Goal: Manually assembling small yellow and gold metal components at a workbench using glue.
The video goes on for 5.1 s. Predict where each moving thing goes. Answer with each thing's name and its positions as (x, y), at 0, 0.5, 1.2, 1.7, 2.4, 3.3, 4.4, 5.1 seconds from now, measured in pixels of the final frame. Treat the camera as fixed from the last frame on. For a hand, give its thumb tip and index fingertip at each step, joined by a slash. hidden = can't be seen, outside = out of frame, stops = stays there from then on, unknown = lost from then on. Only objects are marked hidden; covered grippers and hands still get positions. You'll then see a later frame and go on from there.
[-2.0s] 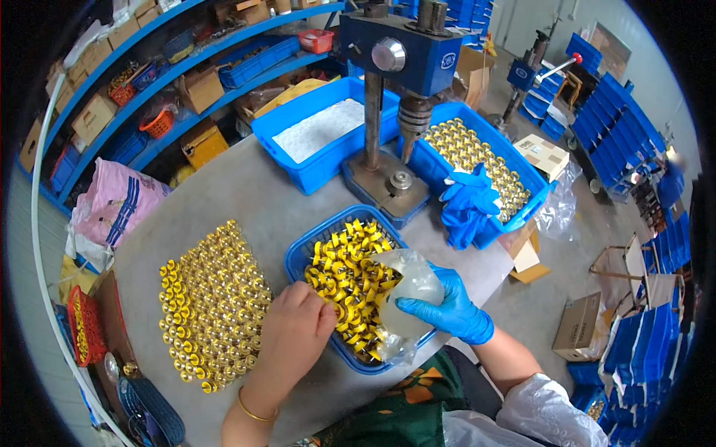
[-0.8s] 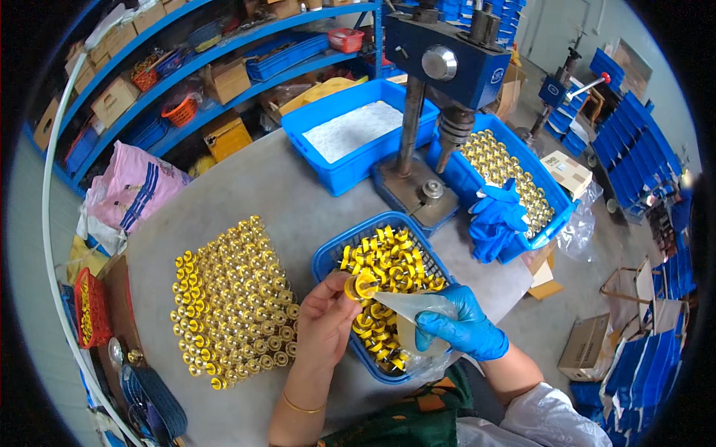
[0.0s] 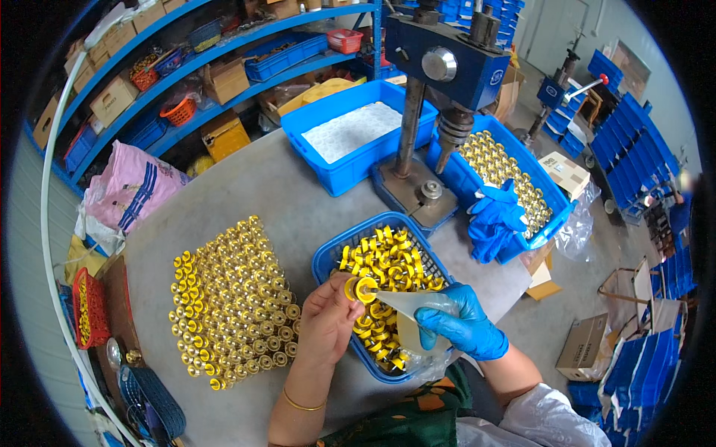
yellow double-disc component: (361, 289) (365, 294) (411, 300) (371, 288) (373, 295) (328, 303) hidden hidden
left hand: (345, 291)/(354, 279) (348, 294)/(352, 284) (396, 320)/(385, 306) (366, 300)/(362, 289) (361, 301)/(364, 291) (311, 308)/(309, 303) (197, 324)/(190, 317) (366, 317)/(358, 316)
right hand: (420, 318)/(421, 334) (440, 318)/(421, 317) (417, 312)/(408, 278) (439, 311)/(417, 324) (429, 312)/(414, 307) (461, 302)/(438, 316) (451, 302)/(437, 319) (452, 301)/(431, 321)

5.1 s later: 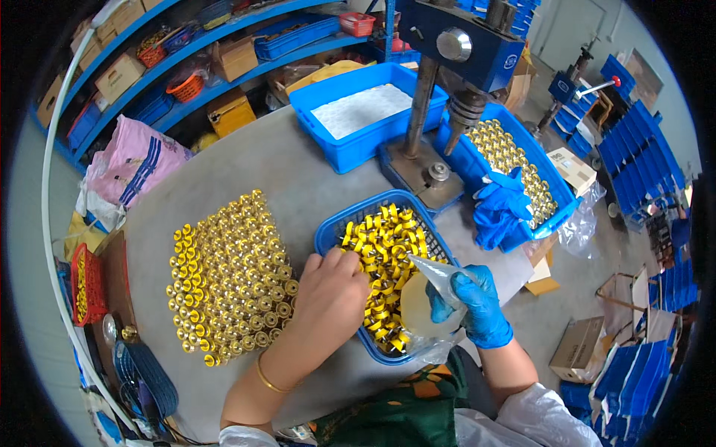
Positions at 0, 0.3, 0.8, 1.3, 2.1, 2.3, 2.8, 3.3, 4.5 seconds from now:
yellow double-disc component: hidden hidden (377, 274) (379, 274) (379, 285) (391, 281) (420, 270) (392, 256) (389, 263)
left hand: (366, 295)/(358, 294) (352, 267)/(344, 281) (360, 280)/(366, 269) (359, 276)/(371, 271) (378, 282)/(376, 275) (399, 289)/(395, 277) (407, 288)/(399, 277) (378, 269)/(373, 262) (375, 272)/(375, 264)
right hand: (455, 281)/(433, 302) (435, 301)/(409, 300) (427, 294)/(414, 294) (429, 299)/(414, 295) (435, 285)/(419, 264) (409, 304)/(402, 272) (428, 278)/(425, 255) (443, 273)/(428, 257) (436, 286)/(430, 308)

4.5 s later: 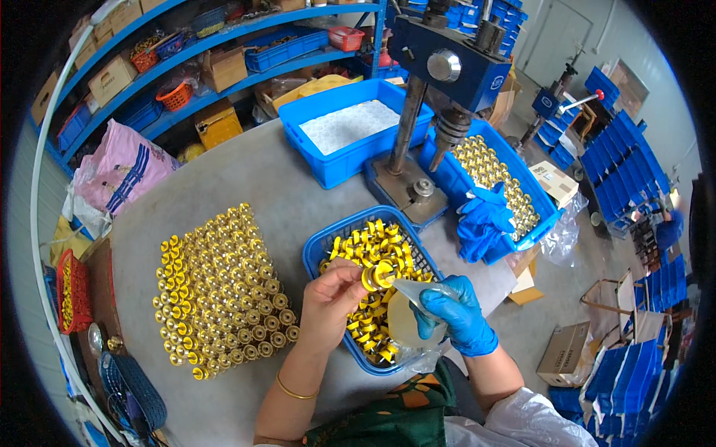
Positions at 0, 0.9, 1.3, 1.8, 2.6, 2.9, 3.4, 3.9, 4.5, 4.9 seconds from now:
yellow double-disc component: (378, 276) (377, 280) (275, 294) hidden hidden hidden hidden hidden hidden hidden
left hand: (365, 285)/(365, 278) (358, 279)/(370, 281) (258, 295)/(256, 294) (185, 321)/(181, 321) (388, 268)/(382, 259) (387, 278)/(384, 268) (390, 277)/(387, 271) (403, 278)/(401, 271) (367, 257)/(361, 264) (380, 277)/(378, 269)
right hand: (425, 298)/(419, 319) (425, 299)/(416, 317) (460, 287)/(433, 300) (450, 283)/(430, 301) (464, 289)/(447, 322) (461, 286)/(446, 321) (453, 293)/(431, 308) (455, 293)/(433, 307) (449, 289)/(430, 312) (438, 293)/(429, 318)

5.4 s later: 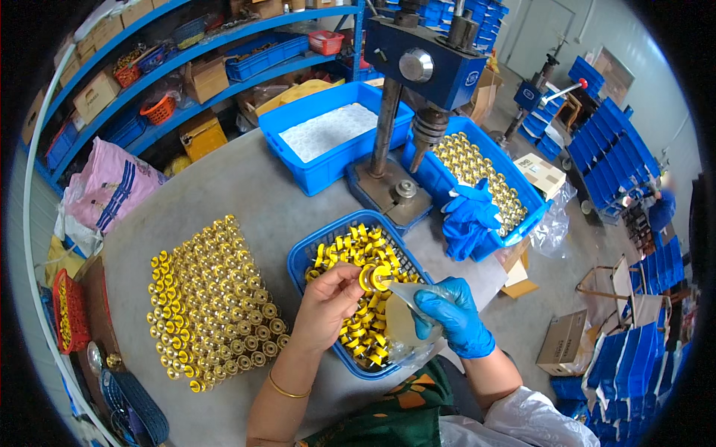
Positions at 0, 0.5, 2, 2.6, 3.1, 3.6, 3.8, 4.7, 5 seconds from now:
yellow double-disc component: (376, 278) (373, 281) (407, 282) (383, 279) (384, 285) (384, 286) (383, 287) hidden hidden
left hand: (361, 285)/(362, 274) (356, 285)/(367, 272) (390, 298)/(385, 287) (370, 289)/(369, 282) (370, 292)/(372, 282) (367, 288)/(375, 284) (368, 291)/(375, 285) (180, 340)/(177, 339) (182, 349)/(177, 348)
right hand: (418, 297)/(410, 315) (420, 300)/(412, 316) (413, 296)/(407, 277) (425, 302)/(416, 325) (424, 304)/(419, 327) (426, 302)/(422, 326) (428, 301)/(422, 324) (465, 273)/(457, 312) (464, 271)/(458, 309)

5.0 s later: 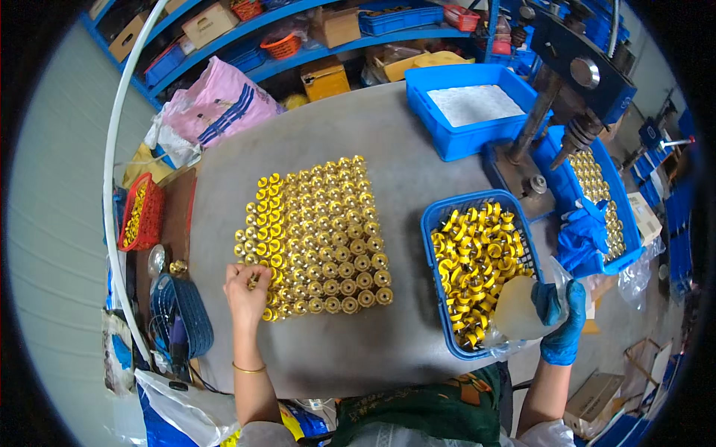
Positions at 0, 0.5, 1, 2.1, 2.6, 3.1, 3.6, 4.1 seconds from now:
left hand: (266, 274)/(261, 272) (270, 278)/(266, 273) (268, 283)/(264, 277) (476, 246)/(458, 248) (502, 253)/(505, 263) (502, 254)/(510, 261) (497, 250)/(503, 264) (501, 256)/(496, 257)
right hand: (577, 280)/(558, 315) (578, 280)/(557, 316) (572, 284)/(549, 307) (563, 288)/(535, 300) (549, 291)/(528, 314) (542, 293)/(526, 309) (541, 294)/(525, 309) (547, 291)/(535, 286)

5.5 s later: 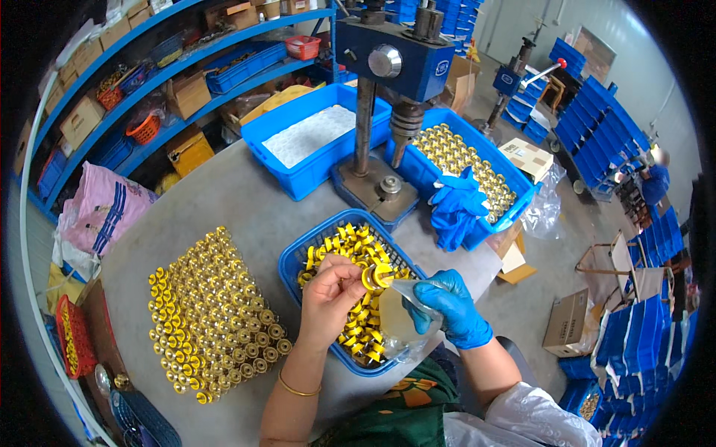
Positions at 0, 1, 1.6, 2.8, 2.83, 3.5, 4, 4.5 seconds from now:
yellow double-disc component: (378, 277) (376, 281) (193, 382) hidden hidden hidden hidden hidden
left hand: (365, 285)/(362, 276) (356, 280)/(367, 277) (194, 383)/(188, 382) (265, 321)/(255, 308) (288, 309)/(281, 295) (368, 266)/(360, 264) (364, 279)/(371, 270) (360, 281)/(370, 272)
right hand: (419, 291)/(410, 313) (425, 293)/(411, 311) (457, 256)/(424, 257) (439, 275)/(421, 301) (439, 277)/(422, 302) (435, 281)/(419, 311) (415, 296)/(411, 320) (414, 297)/(410, 318)

